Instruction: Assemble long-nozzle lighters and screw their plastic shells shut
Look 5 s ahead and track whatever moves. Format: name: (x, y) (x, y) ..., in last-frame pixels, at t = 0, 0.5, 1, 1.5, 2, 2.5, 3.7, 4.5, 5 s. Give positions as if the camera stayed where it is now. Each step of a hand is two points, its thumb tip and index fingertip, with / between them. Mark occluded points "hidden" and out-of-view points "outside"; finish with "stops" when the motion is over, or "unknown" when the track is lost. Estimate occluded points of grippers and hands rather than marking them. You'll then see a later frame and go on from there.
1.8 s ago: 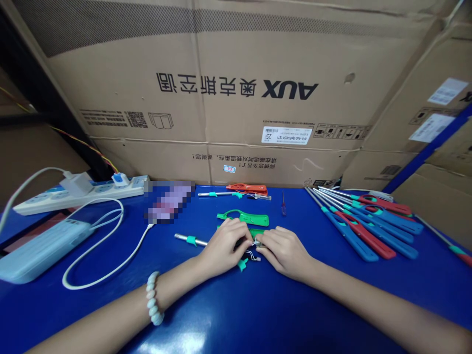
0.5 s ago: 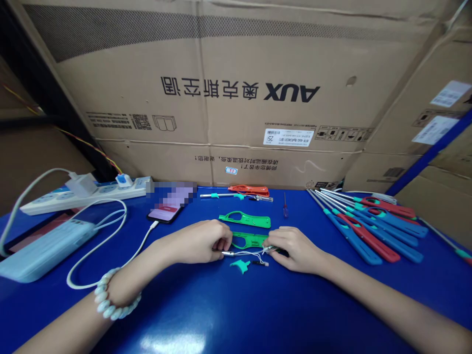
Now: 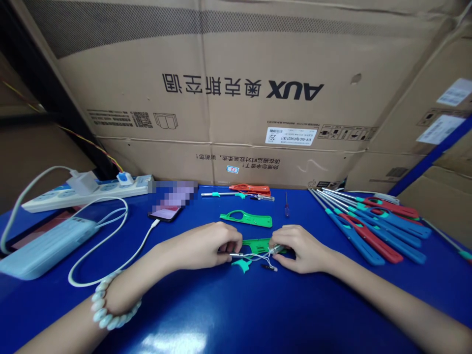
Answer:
metal lighter nozzle with wires and fuel tank: (237, 256) (232, 240) (230, 244) (230, 244) (229, 244) (229, 244) (234, 243) stops
left hand: (229, 257)/(235, 259) (228, 242)/(229, 243) (221, 247)/(224, 246) (220, 248)/(222, 248) (218, 244)/(221, 245) (214, 240)/(219, 247) (239, 239)/(238, 244) stops
right hand: (276, 253)/(275, 255) (268, 238)/(269, 237) (267, 242)/(264, 242) (270, 242)/(265, 245) (268, 243)/(265, 245) (269, 243)/(264, 246) (263, 245)/(257, 250) (266, 252)/(252, 246) (265, 252)/(251, 245)

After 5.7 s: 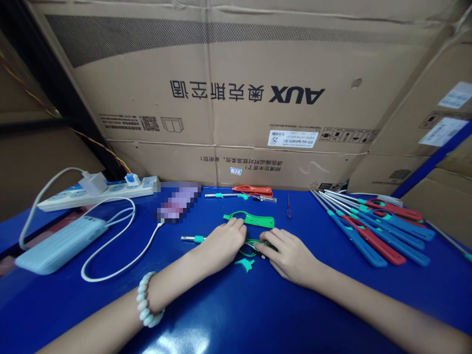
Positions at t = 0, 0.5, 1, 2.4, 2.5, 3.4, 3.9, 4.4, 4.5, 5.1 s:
left hand: (239, 236)/(241, 242) (240, 237)/(241, 242) (240, 237)/(241, 242) (239, 241)/(243, 244) (240, 241)/(244, 243) (238, 238)/(244, 242) (228, 237)/(231, 239) (226, 236)/(229, 241) (224, 234)/(229, 241) (227, 234)/(234, 240)
right hand: (267, 250)/(256, 247) (267, 250)/(256, 245) (267, 251)/(256, 246) (268, 250)/(256, 245) (268, 250)/(256, 244) (271, 249)/(256, 244) (271, 250)/(256, 244) (271, 249)/(256, 244) (270, 249)/(256, 245) (264, 252)/(264, 252)

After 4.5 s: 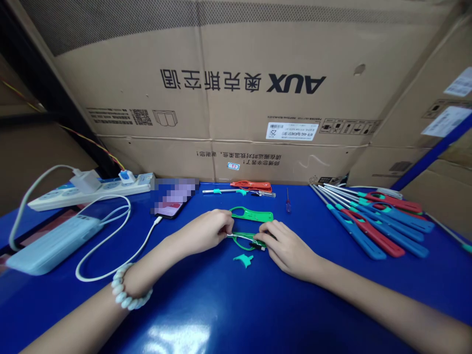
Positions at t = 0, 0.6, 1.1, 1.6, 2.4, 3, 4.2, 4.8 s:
metal lighter nozzle with wires and fuel tank: (234, 235) (239, 235) (239, 236) (242, 235) stops
small teal plastic trigger: (243, 260) (243, 260) (243, 260) (243, 260) (243, 260) (243, 260) (247, 242) (250, 241)
left hand: (222, 231)/(227, 238) (225, 231)/(232, 236) (234, 232)/(234, 236) (237, 234)/(234, 239) (239, 231)/(235, 237) (239, 234)/(237, 239) (244, 238)/(243, 240) (246, 236)/(245, 239)
right hand: (269, 244)/(255, 240) (263, 247)/(263, 247) (263, 240)/(264, 241) stops

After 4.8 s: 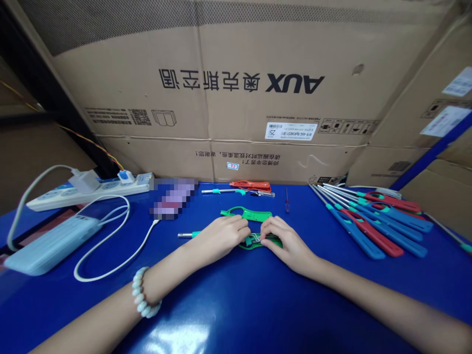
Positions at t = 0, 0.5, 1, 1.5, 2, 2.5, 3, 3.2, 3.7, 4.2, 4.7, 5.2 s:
left hand: (245, 235)/(243, 238) (250, 235)/(247, 236) (250, 235)/(248, 236) (251, 235)/(247, 235) (251, 236)/(244, 237) (240, 233)/(248, 237) (240, 239)/(245, 239) (243, 241)/(244, 241) (238, 241)/(245, 240) (250, 242)/(242, 241) (249, 241)/(242, 243) (251, 240)/(261, 235)
right hand: (262, 239)/(264, 243) (261, 238)/(264, 242) (261, 238)/(264, 242) (261, 238)/(264, 243) (261, 238)/(264, 243) (260, 239)/(264, 245) (263, 244)/(262, 249) (265, 250)/(260, 251) (270, 250)/(262, 250) (272, 243)/(265, 249) stops

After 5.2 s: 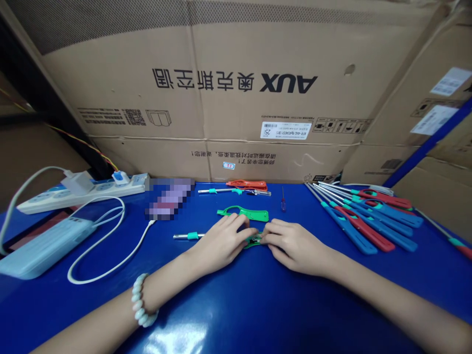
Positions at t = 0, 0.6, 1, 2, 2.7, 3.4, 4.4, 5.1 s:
left hand: (247, 239)/(257, 233) (232, 214)/(239, 215) (253, 247)/(259, 234) (253, 246)/(258, 236) (252, 246)/(263, 239) stops
right hand: (270, 244)/(261, 248) (276, 228)/(267, 235) (279, 232)/(273, 238) (272, 238)/(270, 238) (270, 236)/(273, 242) (271, 222)/(266, 222) stops

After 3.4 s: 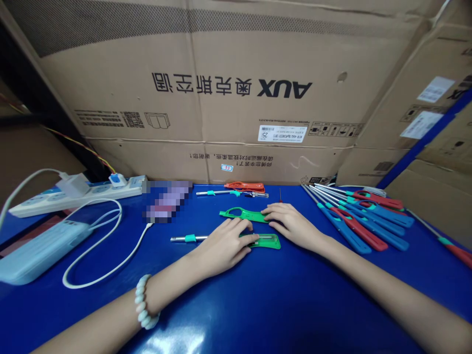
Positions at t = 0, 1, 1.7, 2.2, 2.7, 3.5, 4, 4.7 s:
green lighter shell cover half: (248, 215) (250, 219) (250, 219) (250, 219) (253, 220) (255, 221) (256, 201) (251, 216)
left hand: (251, 248)/(261, 239) (250, 248)/(262, 240) (250, 248)/(261, 239) (251, 247)/(261, 239) (252, 247)/(262, 240) (253, 246)/(262, 241) (252, 245)/(262, 239) (232, 216)/(233, 220)
right hand: (269, 223)/(264, 224) (264, 220)/(264, 225) (267, 220)/(263, 226) (269, 215)/(266, 219) (267, 215)/(269, 221) (266, 220)/(262, 219) (276, 210)/(270, 213) (272, 217)/(263, 217)

